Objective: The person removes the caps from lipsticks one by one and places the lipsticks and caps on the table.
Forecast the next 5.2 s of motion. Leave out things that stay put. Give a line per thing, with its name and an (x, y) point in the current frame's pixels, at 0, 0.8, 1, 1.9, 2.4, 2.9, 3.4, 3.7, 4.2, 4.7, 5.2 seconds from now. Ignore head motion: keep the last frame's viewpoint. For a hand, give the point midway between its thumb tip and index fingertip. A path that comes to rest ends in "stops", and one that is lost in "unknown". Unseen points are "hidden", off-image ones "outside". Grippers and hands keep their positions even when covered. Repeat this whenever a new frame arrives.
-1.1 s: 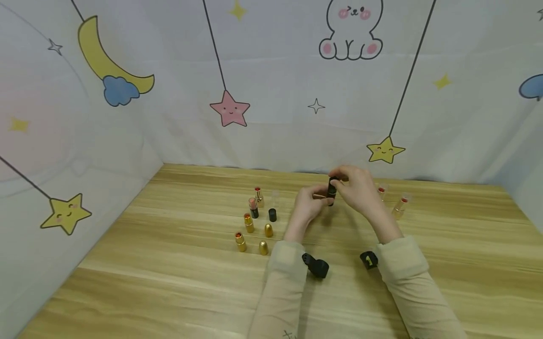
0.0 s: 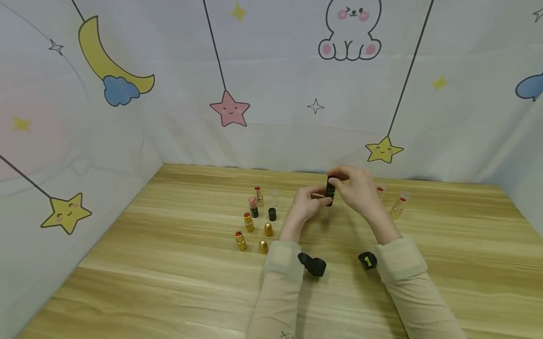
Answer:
black lipstick with gold tube: (329, 199) (329, 196) (324, 195) (309, 192) (307, 195) (307, 196) stops
black lipstick cap: (330, 186) (335, 177) (336, 176) (323, 195) (321, 199) stops
left hand: (326, 193) (325, 196) (321, 195) (306, 195) (304, 198) (303, 199) (302, 200) (303, 199) (303, 198) (303, 191) (308, 178)
right hand: (323, 177) (329, 169) (330, 168) (315, 185) (313, 191) (311, 196) (311, 196) (311, 196) (313, 189) (320, 180) (329, 170)

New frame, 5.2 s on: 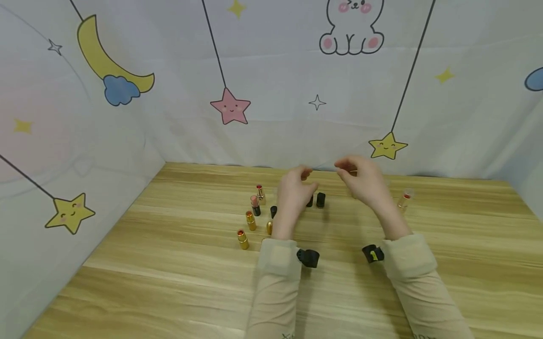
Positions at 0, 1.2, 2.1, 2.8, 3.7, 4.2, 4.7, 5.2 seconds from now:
left hand: (309, 176) (351, 176) (354, 187) stops
right hand: (331, 168) (358, 165) (353, 172) stops

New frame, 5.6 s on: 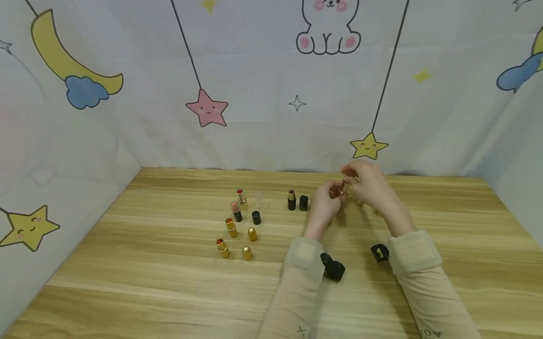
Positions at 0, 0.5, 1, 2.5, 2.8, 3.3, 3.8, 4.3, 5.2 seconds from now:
rose-gold lipstick with red tip: (343, 189) (343, 191) (342, 193) (332, 209) (321, 209) (303, 209) (293, 210) (289, 212) (288, 214)
clear lipstick cap: (346, 176) (350, 175) (352, 174) (358, 193) (348, 198) (326, 206) (313, 209) (305, 212) (304, 216)
left hand: (338, 192) (337, 195) (336, 197) (325, 214) (315, 216) (298, 217) (288, 216) (285, 216) (285, 219)
right hand: (339, 175) (340, 174) (341, 173) (347, 191) (336, 198) (317, 203) (304, 205) (295, 208) (295, 212)

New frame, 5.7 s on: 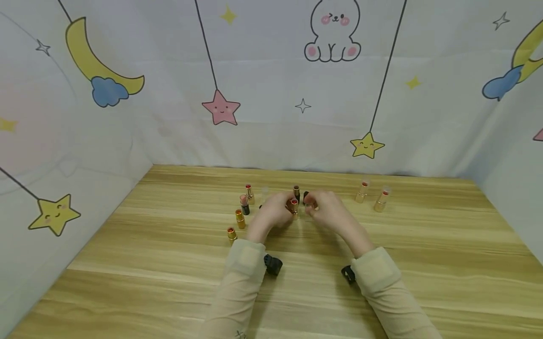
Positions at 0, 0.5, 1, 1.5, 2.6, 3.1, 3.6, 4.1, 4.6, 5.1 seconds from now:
left hand: (291, 211) (293, 208) (296, 200) (302, 191) (346, 182) (354, 183) (356, 188) (358, 192) stops
right hand: (300, 206) (301, 199) (305, 191) (311, 186) (353, 177) (361, 176) (359, 176) stops

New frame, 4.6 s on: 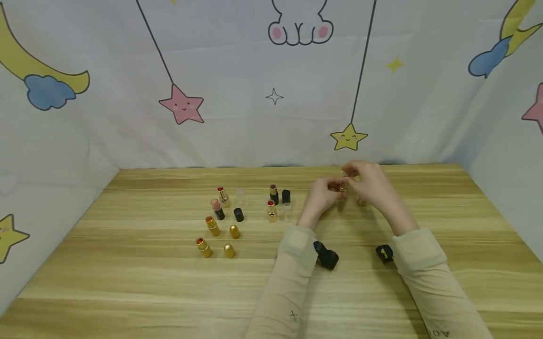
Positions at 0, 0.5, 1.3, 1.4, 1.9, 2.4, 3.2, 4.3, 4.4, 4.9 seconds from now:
rose-gold lipstick with red tip: (343, 188) (342, 188) (344, 189) (344, 189) (344, 189) (344, 189) (348, 197) (324, 227) (318, 228) (289, 227)
clear lipstick cap: (346, 178) (346, 177) (347, 177) (347, 177) (347, 176) (348, 174) (355, 172) (358, 199) (354, 203) (320, 217)
left hand: (339, 189) (339, 188) (339, 191) (339, 191) (340, 191) (339, 193) (342, 200) (317, 231) (312, 232) (286, 233)
right hand: (338, 174) (338, 175) (338, 175) (338, 175) (338, 174) (339, 173) (343, 168) (347, 197) (343, 202) (312, 217)

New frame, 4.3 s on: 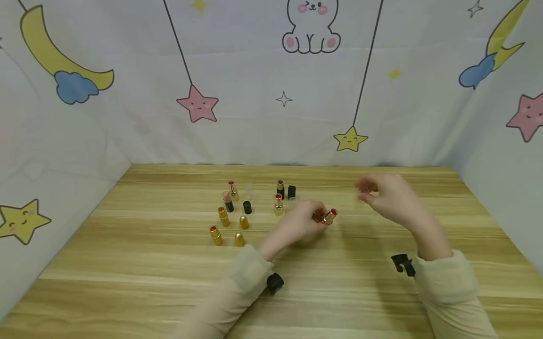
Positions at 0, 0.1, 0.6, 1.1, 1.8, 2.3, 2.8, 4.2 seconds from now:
rose-gold lipstick with red tip: (329, 218) (324, 219) (298, 217) (281, 215) (277, 218) stops
clear lipstick cap: (361, 193) (357, 196) (326, 209) (301, 214) (292, 220) stops
left hand: (322, 223) (317, 224) (293, 224) (276, 222) (272, 222) (272, 223) (274, 220) (300, 192)
right hand: (350, 192) (346, 195) (317, 209) (293, 214) (284, 216) (283, 217) (284, 214) (323, 180)

